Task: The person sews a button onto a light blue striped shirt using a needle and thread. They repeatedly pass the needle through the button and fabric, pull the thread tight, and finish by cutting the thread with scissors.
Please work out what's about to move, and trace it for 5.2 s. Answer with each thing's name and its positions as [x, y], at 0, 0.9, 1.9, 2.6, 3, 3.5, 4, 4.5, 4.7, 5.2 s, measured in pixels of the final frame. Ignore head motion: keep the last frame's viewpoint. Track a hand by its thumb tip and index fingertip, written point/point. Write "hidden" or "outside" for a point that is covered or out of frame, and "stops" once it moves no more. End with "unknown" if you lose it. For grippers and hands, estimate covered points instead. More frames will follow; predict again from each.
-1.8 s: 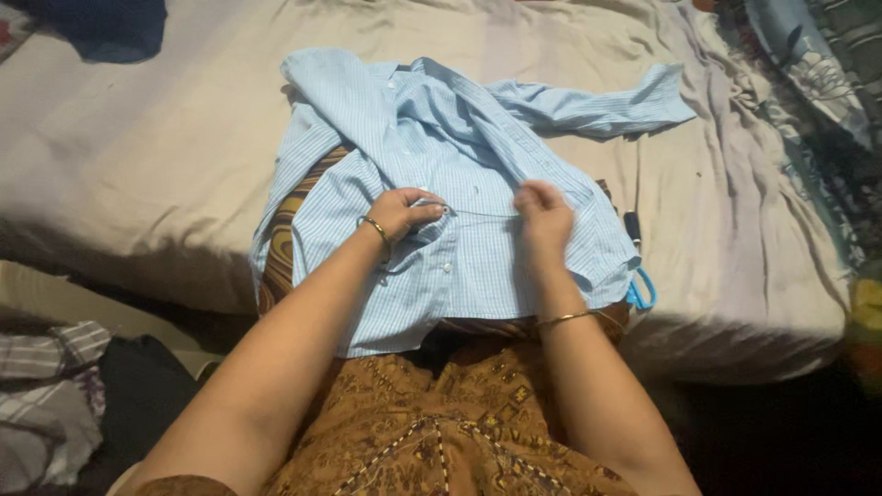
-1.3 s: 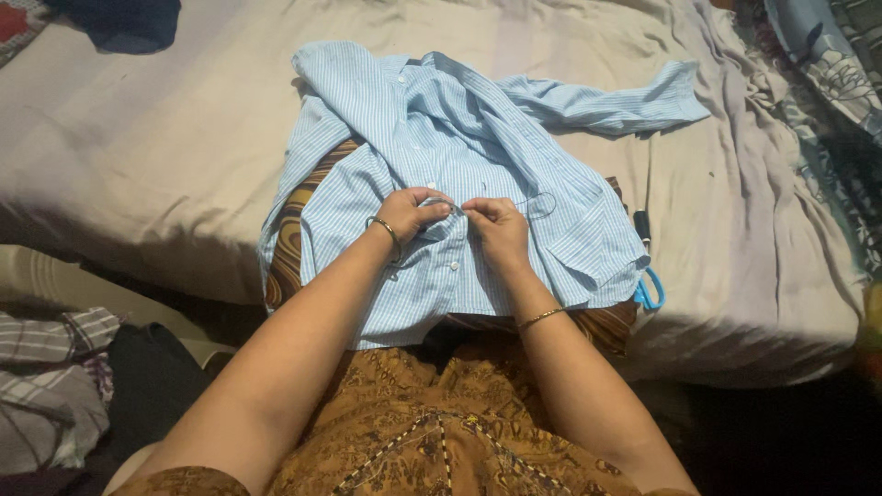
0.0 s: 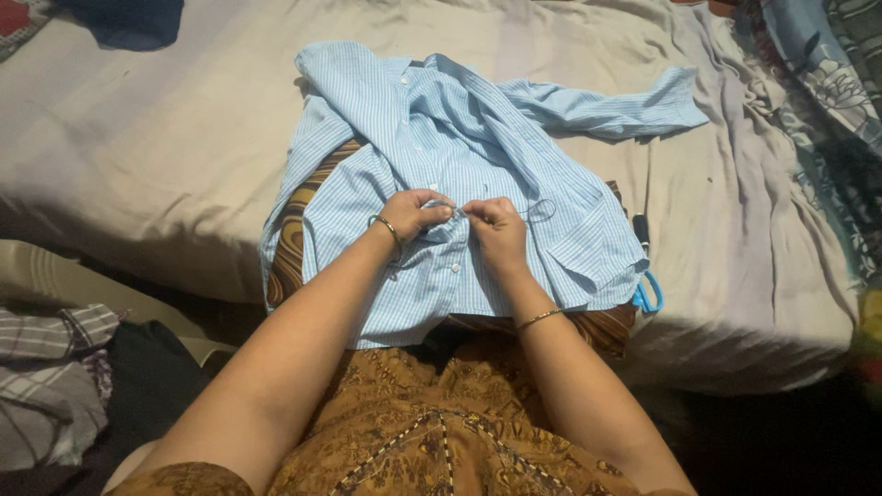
sewing needle with dark thread: [462, 209] [457, 211] [454, 211] [751, 175] [494, 202] [458, 216] [456, 214] [455, 216] [454, 215] [448, 221]
right hand: [470, 218]/[466, 209] [465, 218]/[460, 214] [455, 216]/[460, 209] [811, 170]/[800, 175] [497, 201]/[495, 193] [460, 224]/[465, 218] [459, 223]/[462, 217] [460, 221]/[463, 217] [455, 221]/[458, 216] [450, 235]/[451, 220]

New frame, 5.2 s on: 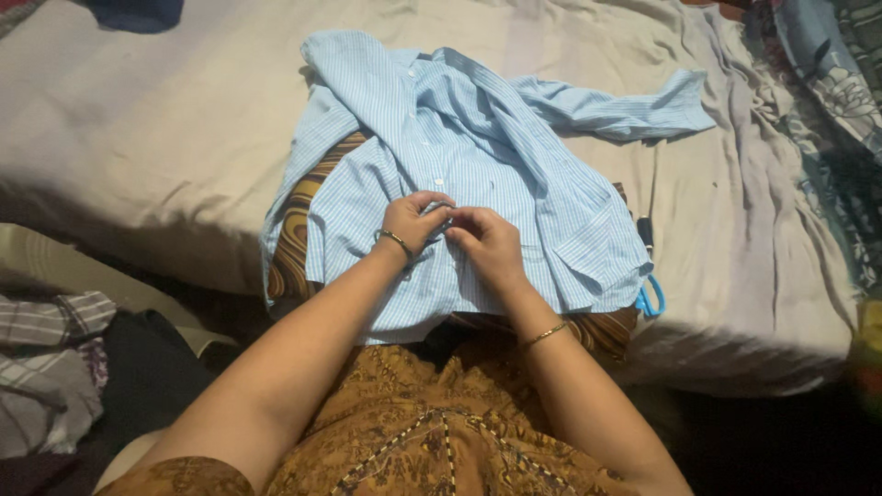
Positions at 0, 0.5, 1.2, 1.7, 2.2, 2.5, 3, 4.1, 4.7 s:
sewing needle with dark thread: [451, 218] [495, 189] [538, 181] [641, 202] [465, 213] [464, 211] stops
right hand: [452, 232]/[454, 217] [496, 190]/[489, 190] [543, 168]/[545, 176] [669, 191]/[668, 190] [474, 222]/[474, 215] [469, 219]/[468, 212] [469, 218]/[466, 211] [466, 217]/[465, 208] [461, 218]/[464, 213]

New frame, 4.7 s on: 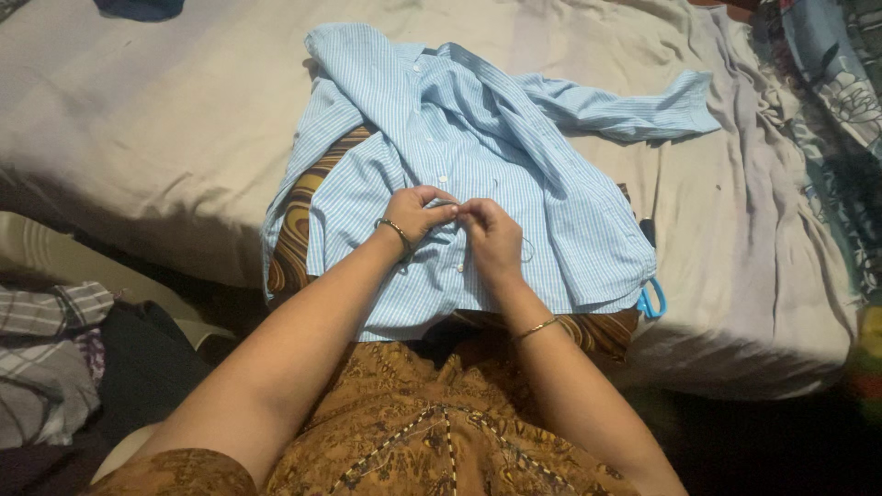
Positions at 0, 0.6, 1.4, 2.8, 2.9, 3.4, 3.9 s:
sewing needle with dark thread: [459, 209] [543, 198] [454, 207] [621, 178] [537, 177] [461, 215] [460, 213]
right hand: [463, 216]/[466, 211] [540, 202]/[542, 186] [456, 215]/[461, 203] [651, 155]/[652, 156] [547, 170]/[546, 167] [463, 220]/[470, 218] [464, 217]/[469, 217]

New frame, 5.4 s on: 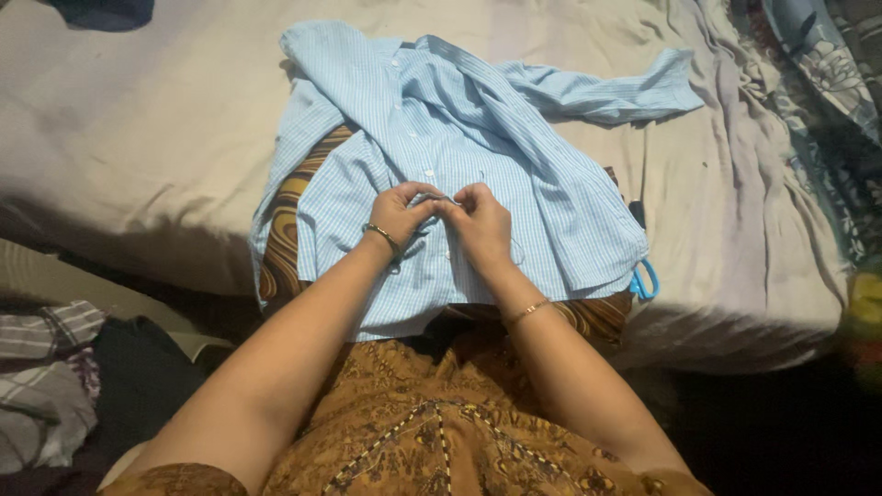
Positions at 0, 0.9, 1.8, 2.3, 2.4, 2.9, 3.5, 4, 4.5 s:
sewing needle with dark thread: [453, 200] [452, 202] [476, 202] [456, 205] [455, 203] [451, 201] [452, 196] [457, 200] [448, 201]
right hand: [438, 202]/[458, 198] [454, 193]/[452, 198] [480, 196]/[480, 189] [464, 210]/[460, 202] [464, 210]/[459, 201] [460, 206]/[454, 200] [461, 200]/[456, 189] [461, 200]/[462, 199] [451, 208]/[453, 204]

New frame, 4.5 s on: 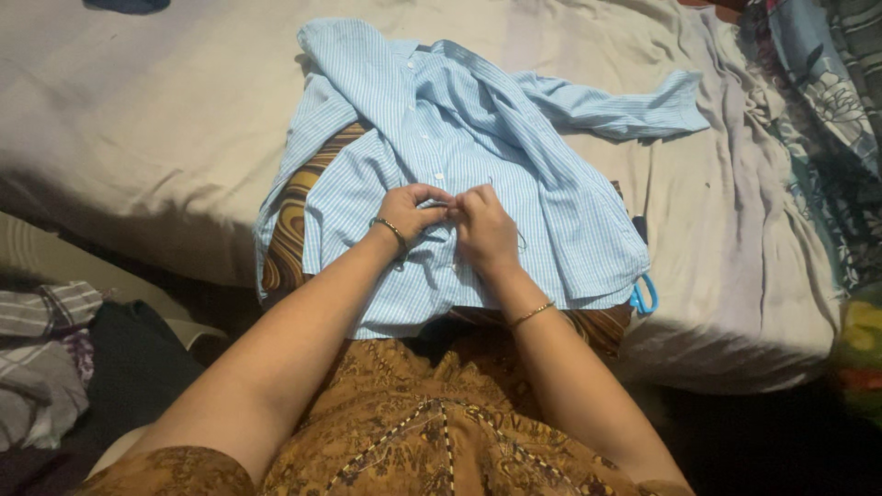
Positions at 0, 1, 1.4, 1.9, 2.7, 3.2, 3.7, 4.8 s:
sewing needle with dark thread: [453, 205] [564, 191] [552, 185] [478, 206] [460, 213] [454, 212] [493, 176] [644, 192]
right hand: [456, 212]/[458, 208] [580, 172]/[577, 166] [552, 189]/[553, 177] [483, 206]/[485, 205] [461, 218]/[466, 218] [457, 221]/[460, 215] [491, 177]/[491, 179] [676, 184]/[677, 179]

